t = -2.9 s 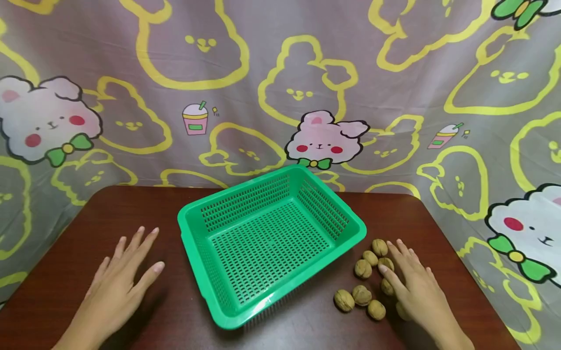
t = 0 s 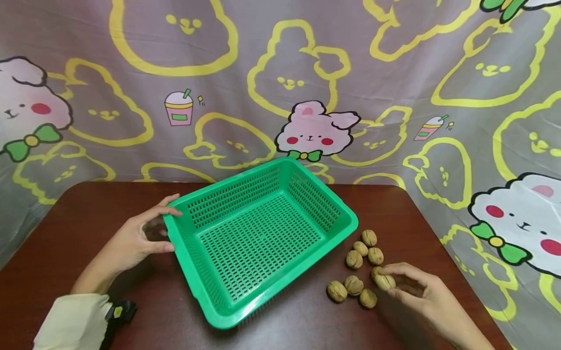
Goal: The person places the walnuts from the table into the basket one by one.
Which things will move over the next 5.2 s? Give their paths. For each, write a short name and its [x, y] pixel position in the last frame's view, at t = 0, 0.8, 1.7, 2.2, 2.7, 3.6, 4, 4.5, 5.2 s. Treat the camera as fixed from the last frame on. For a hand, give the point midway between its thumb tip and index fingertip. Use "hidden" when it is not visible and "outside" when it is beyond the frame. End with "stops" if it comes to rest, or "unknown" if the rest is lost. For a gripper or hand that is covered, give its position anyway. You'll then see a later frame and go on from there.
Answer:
small pale walnut: [386, 282] [270, 238] [233, 260] [237, 277] stops
right hand: [384, 282] [270, 240] [231, 261] [236, 277] [239, 264] [363, 258] [387, 270] [383, 276] [382, 278]

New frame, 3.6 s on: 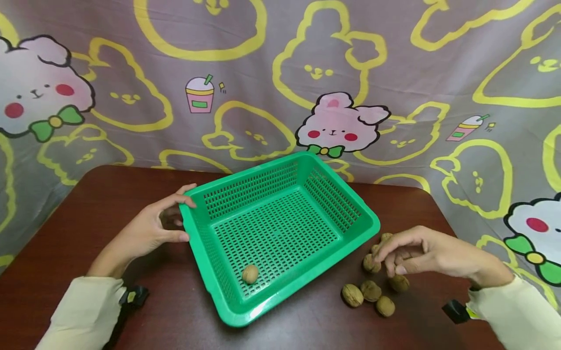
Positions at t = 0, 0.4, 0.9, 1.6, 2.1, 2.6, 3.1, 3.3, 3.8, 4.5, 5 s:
dark brown walnut: [399, 282] [399, 282] [399, 282] [406, 285] [404, 278] [382, 249] [312, 212] [283, 208] [242, 226] [237, 252] [235, 255]
right hand: [387, 265] [409, 280] [404, 285] [403, 286] [405, 278] [383, 248] [313, 211] [283, 207] [242, 225] [233, 252] [235, 241]

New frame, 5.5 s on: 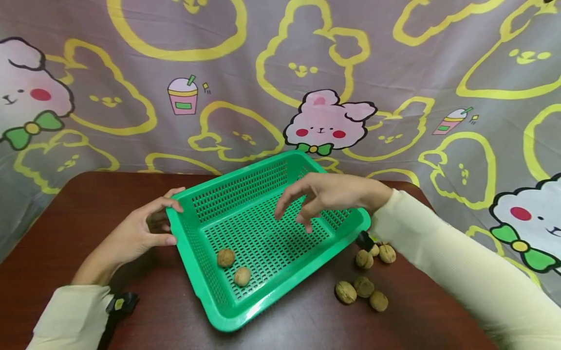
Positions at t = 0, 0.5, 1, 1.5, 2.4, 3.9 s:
round tan walnut: [379, 301] [379, 301] [379, 301] [378, 301] [380, 304] [262, 205]
right hand: [286, 220] [375, 268] [389, 289] [382, 295] [379, 303] [262, 202]

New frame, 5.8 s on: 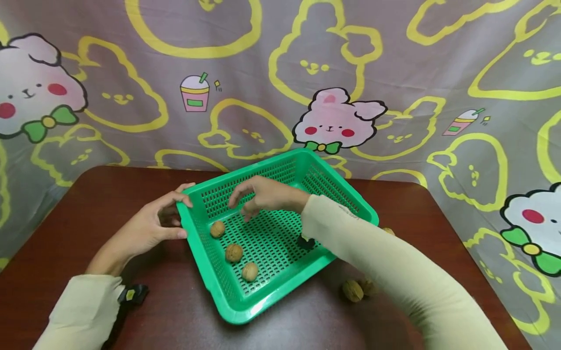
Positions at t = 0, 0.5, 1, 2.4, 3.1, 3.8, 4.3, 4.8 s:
oval golden walnut: [394, 254] [394, 254] [394, 254] [399, 263] [352, 213] [280, 204] [271, 238] [275, 253]
right hand: [235, 210] [336, 208] [392, 235] [397, 260] [354, 214] [280, 206] [271, 237] [273, 252]

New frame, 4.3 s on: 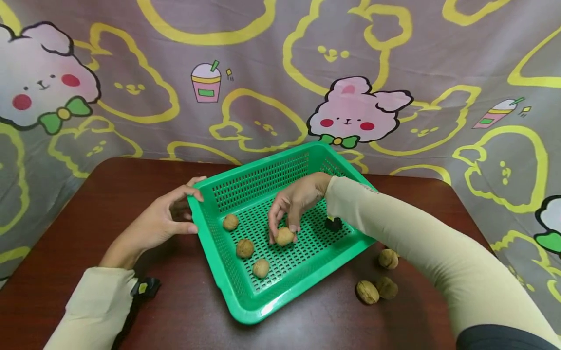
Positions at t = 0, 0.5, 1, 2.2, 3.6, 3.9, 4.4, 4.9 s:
oval golden walnut: [283, 236] [287, 251] [290, 256] stops
ridged brown walnut: [387, 289] [387, 289] [387, 289] [387, 289] [396, 296] [403, 292] [365, 231] [301, 180]
right hand: [284, 235] [285, 250] [287, 250] [424, 274] [397, 295] [404, 289] [369, 231] [303, 178]

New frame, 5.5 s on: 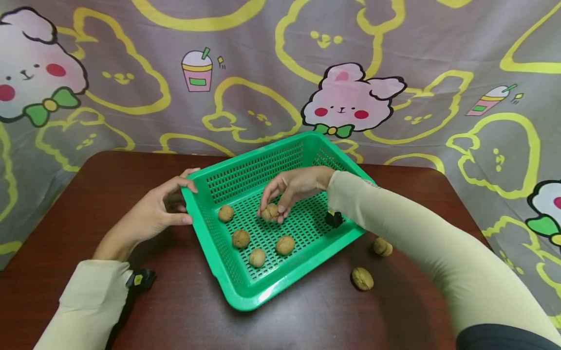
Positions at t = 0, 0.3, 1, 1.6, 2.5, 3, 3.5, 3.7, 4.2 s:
ridged brown walnut: [271, 213] [271, 223] [272, 231] stops
large oblong walnut: [362, 279] [362, 279] [362, 279] [362, 279] [362, 279] [365, 284] [367, 282] [370, 278] [343, 231]
right hand: [271, 212] [271, 222] [272, 217] [338, 195] [374, 277] [366, 285] [371, 283] [372, 278] [345, 231]

